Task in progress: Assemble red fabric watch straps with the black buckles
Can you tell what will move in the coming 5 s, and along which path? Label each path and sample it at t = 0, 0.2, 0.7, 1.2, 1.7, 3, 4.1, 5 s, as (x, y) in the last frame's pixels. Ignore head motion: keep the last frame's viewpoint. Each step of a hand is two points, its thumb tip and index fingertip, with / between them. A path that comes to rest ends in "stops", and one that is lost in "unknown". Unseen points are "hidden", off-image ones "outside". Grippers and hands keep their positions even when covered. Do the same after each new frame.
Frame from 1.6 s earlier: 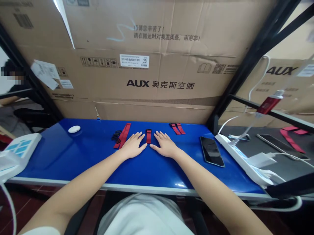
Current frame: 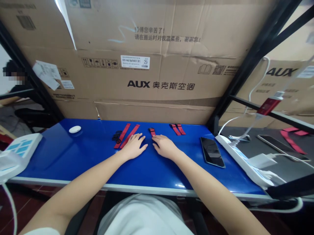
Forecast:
red fabric strap with black buckles: (153, 134) (171, 129) stops
red fabric strap: (130, 135) (144, 138) (153, 148) (159, 145) (161, 146) (161, 147) (161, 143) (164, 147)
black plastic buckle: hidden hidden hidden hidden hidden hidden (122, 130) (143, 142)
left hand: (147, 145)/(146, 137) (149, 149)/(153, 143) (124, 131)/(126, 131) (121, 136)/(115, 139) unknown
right hand: (154, 144)/(151, 138) (169, 138)/(169, 134) (152, 148)/(153, 145) (153, 149)/(151, 144) (151, 148)/(150, 146) (152, 144)/(152, 145) (153, 140)/(155, 139) (151, 142)/(152, 143)

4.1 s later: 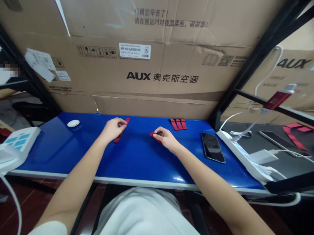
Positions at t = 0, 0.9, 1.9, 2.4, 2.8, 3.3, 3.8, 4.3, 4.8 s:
red fabric strap: (161, 138) (163, 142) (154, 139) (153, 135) (152, 135) (149, 133) (150, 136) (150, 139) (149, 139)
black plastic buckle: (121, 125) (142, 136) (146, 138) (150, 139) (151, 140) (142, 135) hidden hidden hidden
left hand: (128, 128)/(128, 125) (145, 135)/(146, 131) (151, 141)/(150, 137) (149, 141)/(152, 138) (151, 141)/(151, 137) (143, 135)/(141, 134) (148, 132)/(145, 133) (149, 135)/(151, 134) (152, 139)/(154, 136)
right hand: (153, 135)/(155, 134) (151, 137)/(152, 137) (150, 137)/(152, 138) (152, 140)/(155, 141) (154, 135)/(155, 133) (159, 134)/(160, 133) (152, 135)/(154, 139) (150, 140)/(152, 144) (151, 141)/(153, 145)

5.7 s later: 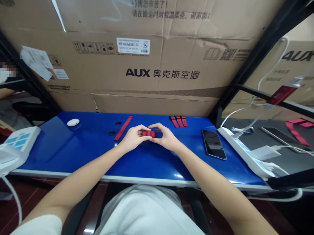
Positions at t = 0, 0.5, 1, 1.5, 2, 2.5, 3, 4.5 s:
red fabric strap: (149, 134) (151, 133) (151, 135) (149, 134) (149, 130) (149, 130) (149, 130) (170, 122)
red fabric strap: (123, 128) (123, 128) (123, 128) (123, 128) (123, 128) (123, 128) (123, 128) (133, 130)
black plastic buckle: (152, 134) (152, 133) (153, 135) (149, 131) (149, 127) (149, 127) (149, 127) (169, 120)
black plastic buckle: (156, 134) (159, 133) (159, 135) (150, 128) (149, 124) (149, 124) (149, 124) (167, 118)
left hand: (152, 138)/(150, 130) (150, 137)/(147, 131) (147, 134)/(144, 132) (146, 141)/(149, 139) (149, 137)/(150, 131) (147, 138)/(145, 129) unknown
right hand: (151, 138)/(150, 129) (152, 138)/(151, 130) (151, 139)/(150, 132) (155, 133)/(156, 127) (150, 139)/(153, 127) unknown

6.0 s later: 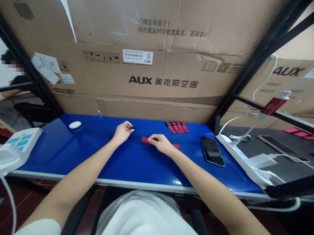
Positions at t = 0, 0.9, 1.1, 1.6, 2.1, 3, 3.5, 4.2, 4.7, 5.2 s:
red fabric strap: (160, 143) (159, 137) (161, 138) (165, 144) (163, 143) (152, 142) (151, 140) (152, 140) (146, 135) (147, 137)
black plastic buckle: (132, 129) (156, 134) hidden hidden hidden hidden hidden hidden (150, 135) (147, 136)
black plastic buckle: (113, 137) (113, 137) (114, 134) (138, 136) (147, 139) (146, 141) (148, 140) (145, 142) (140, 135) hidden
left hand: (134, 130)/(131, 128) (146, 138)/(147, 135) (121, 134)/(121, 132) (141, 139)/(138, 136) (148, 139)/(146, 137) (151, 144)/(151, 141) (148, 140)/(151, 139) (146, 141)/(144, 138) (139, 133)/(137, 133) (148, 133)/(144, 132)
right hand: (149, 140)/(148, 142) (154, 134)/(156, 135) (157, 132)/(159, 134) (152, 138)/(153, 140) (151, 139)/(152, 142) (152, 138)/(153, 140) (154, 138)/(155, 140) (158, 140)/(155, 136) (156, 136)/(156, 134) (152, 138)/(153, 140)

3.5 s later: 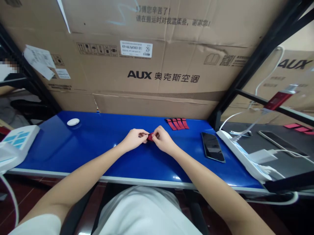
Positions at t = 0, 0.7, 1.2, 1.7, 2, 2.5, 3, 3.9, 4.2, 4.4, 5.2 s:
red fabric strap: (151, 137) (152, 136) (146, 131) (147, 134) (148, 135) (148, 135) (148, 135) (151, 135) (152, 136) (149, 135) (147, 132)
black plastic buckle: (148, 137) (145, 139) (140, 132) hidden hidden hidden hidden (157, 135) (158, 136) (157, 136) (146, 126)
left hand: (148, 137)/(150, 136) (145, 138)/(144, 135) (139, 130)/(137, 130) (148, 130)/(144, 129) (150, 133)/(150, 131) (151, 136)/(151, 134) (152, 139)/(152, 133) (149, 138)/(147, 132) (149, 135)/(145, 133) (145, 135)/(142, 133) (147, 140)/(150, 137)
right hand: (153, 135)/(155, 137) (157, 137)/(155, 133) (156, 133)/(156, 131) (152, 135)/(153, 137) (151, 135)/(152, 139) (151, 137)/(151, 141) (151, 136)/(153, 137) (151, 139)/(150, 132) (150, 140)/(148, 132) (151, 140)/(149, 133) (150, 140)/(152, 130)

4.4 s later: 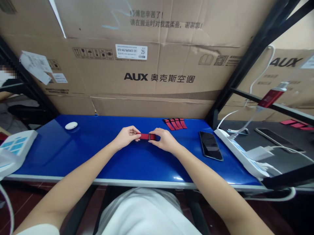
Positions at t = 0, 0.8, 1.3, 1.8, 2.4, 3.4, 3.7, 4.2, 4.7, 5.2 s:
red fabric strap: (148, 136) (145, 133) (144, 131) (144, 131) (144, 131) (144, 130) (144, 136) (144, 136) (146, 138) (147, 139)
black plastic buckle: (149, 137) (145, 130) (144, 127) (144, 127) (144, 127) (144, 126) (147, 135) (146, 135) (145, 137) (144, 139)
black plastic buckle: (155, 137) (145, 127) (144, 124) (144, 124) (144, 124) (144, 123) (149, 133) (151, 133) hidden hidden
left hand: (143, 136)/(140, 134) (145, 141)/(148, 138) (143, 140)/(145, 134) (142, 139)/(145, 131) (140, 136)/(139, 128) (141, 138)/(144, 131) (144, 139)/(143, 138) (144, 137)/(146, 133) (147, 140)/(147, 136) (146, 142)/(147, 136)
right hand: (150, 142)/(148, 134) (149, 141)/(150, 131) (147, 141)/(149, 130) (146, 135)/(148, 126) unknown

